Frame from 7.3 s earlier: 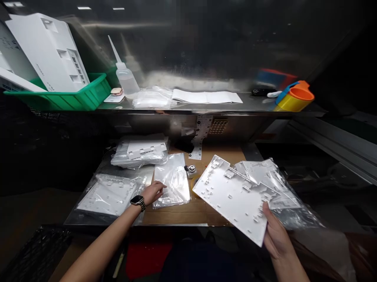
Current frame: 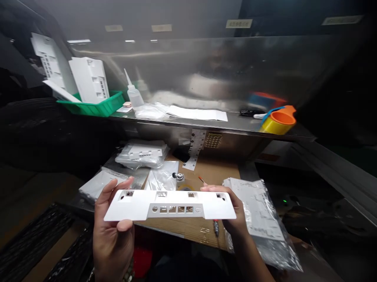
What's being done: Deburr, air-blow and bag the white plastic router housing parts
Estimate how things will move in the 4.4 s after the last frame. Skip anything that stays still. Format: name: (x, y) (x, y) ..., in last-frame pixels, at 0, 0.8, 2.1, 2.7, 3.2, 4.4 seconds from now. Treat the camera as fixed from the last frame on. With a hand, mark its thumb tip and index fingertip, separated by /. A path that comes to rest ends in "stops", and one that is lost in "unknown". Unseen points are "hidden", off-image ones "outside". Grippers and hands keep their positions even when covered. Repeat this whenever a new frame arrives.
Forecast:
white plastic router housing: (171, 205) (170, 201) (160, 201) (168, 206) (162, 207) (111, 214)
left hand: (124, 219)/(117, 181) (92, 197)/(126, 173) (98, 199)/(132, 181) (140, 214)/(145, 209) (82, 210)/(123, 194) (86, 221)/(89, 208)
right hand: (212, 202)/(210, 192) (221, 217)/(214, 210) (214, 217)/(207, 197) (211, 202)/(208, 189) (212, 214)/(204, 210) (183, 178)/(185, 176)

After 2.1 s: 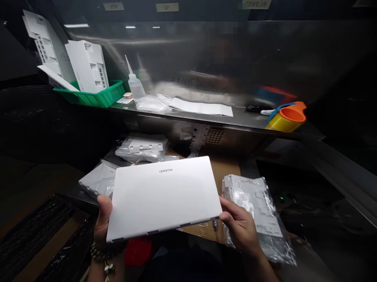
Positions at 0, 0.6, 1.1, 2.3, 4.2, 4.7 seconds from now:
white plastic router housing: (164, 197) (172, 201) (165, 202) (113, 207) hidden (127, 189)
small white deburring block: hidden hidden hidden (185, 172) (72, 252) (177, 184)
left hand: (99, 192)/(134, 175) (143, 209)/(149, 204) (83, 203)/(126, 188) (87, 213)/(90, 201) unknown
right hand: (219, 214)/(212, 193) (215, 199)/(212, 185) (215, 211)/(208, 206) (185, 173)/(187, 172) (118, 236)/(108, 234) (192, 184)/(192, 181)

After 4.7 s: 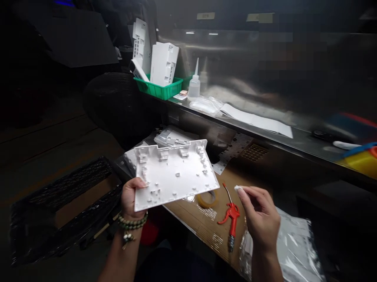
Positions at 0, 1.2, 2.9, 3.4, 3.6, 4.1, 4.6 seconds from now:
white plastic router housing: (175, 174) (174, 204) (172, 210) (107, 179) (98, 197) (113, 226) (115, 226)
red air blow gun: (233, 212) (233, 212) (233, 212) (233, 212) (216, 226) (169, 266) (175, 267)
small white deburring block: (237, 188) (219, 167) (208, 195) stops
left hand: (145, 184)/(156, 155) (140, 208)/(140, 180) (154, 218)/(157, 180) (97, 202)/(96, 188) (94, 215)/(89, 201) (111, 229)/(113, 225) (106, 241)/(106, 234)
right hand: (239, 193)/(238, 190) (233, 171)/(228, 170) (207, 192)/(210, 192) unknown

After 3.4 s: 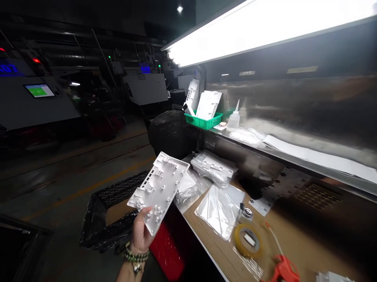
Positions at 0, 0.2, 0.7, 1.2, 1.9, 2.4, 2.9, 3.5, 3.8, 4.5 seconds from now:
white plastic router housing: (159, 190) (149, 204) (151, 237) (153, 238) (145, 242) (186, 240) (245, 269) outside outside outside
red air blow gun: (285, 269) (261, 281) outside outside outside (296, 272) (287, 266) stops
clear plastic bag: (220, 209) (220, 209) (220, 209) (220, 209) (220, 209) (220, 209) (220, 209) (220, 209) (220, 209) (231, 202)
left hand: (151, 208)/(150, 196) (146, 219)/(143, 206) (149, 239)/(150, 236) (145, 251)/(145, 243) (139, 250)/(137, 245) (176, 229)/(175, 219) (228, 213)/(230, 211) (223, 199)/(222, 200) (209, 214)/(209, 212) (208, 211)/(208, 210)

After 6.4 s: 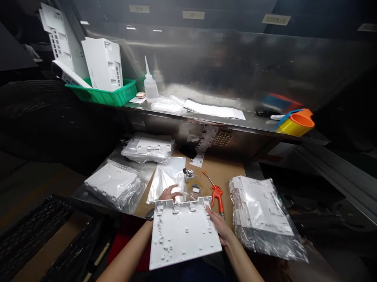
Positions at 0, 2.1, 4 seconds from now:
white plastic router housing: (184, 232) (282, 197) (261, 196)
clear plastic bag: (180, 199) (286, 213) (265, 203)
left hand: (179, 196)/(180, 192) outside unknown
right hand: (207, 207)/(199, 210) (295, 218)/(296, 203) (323, 225)/(317, 211)

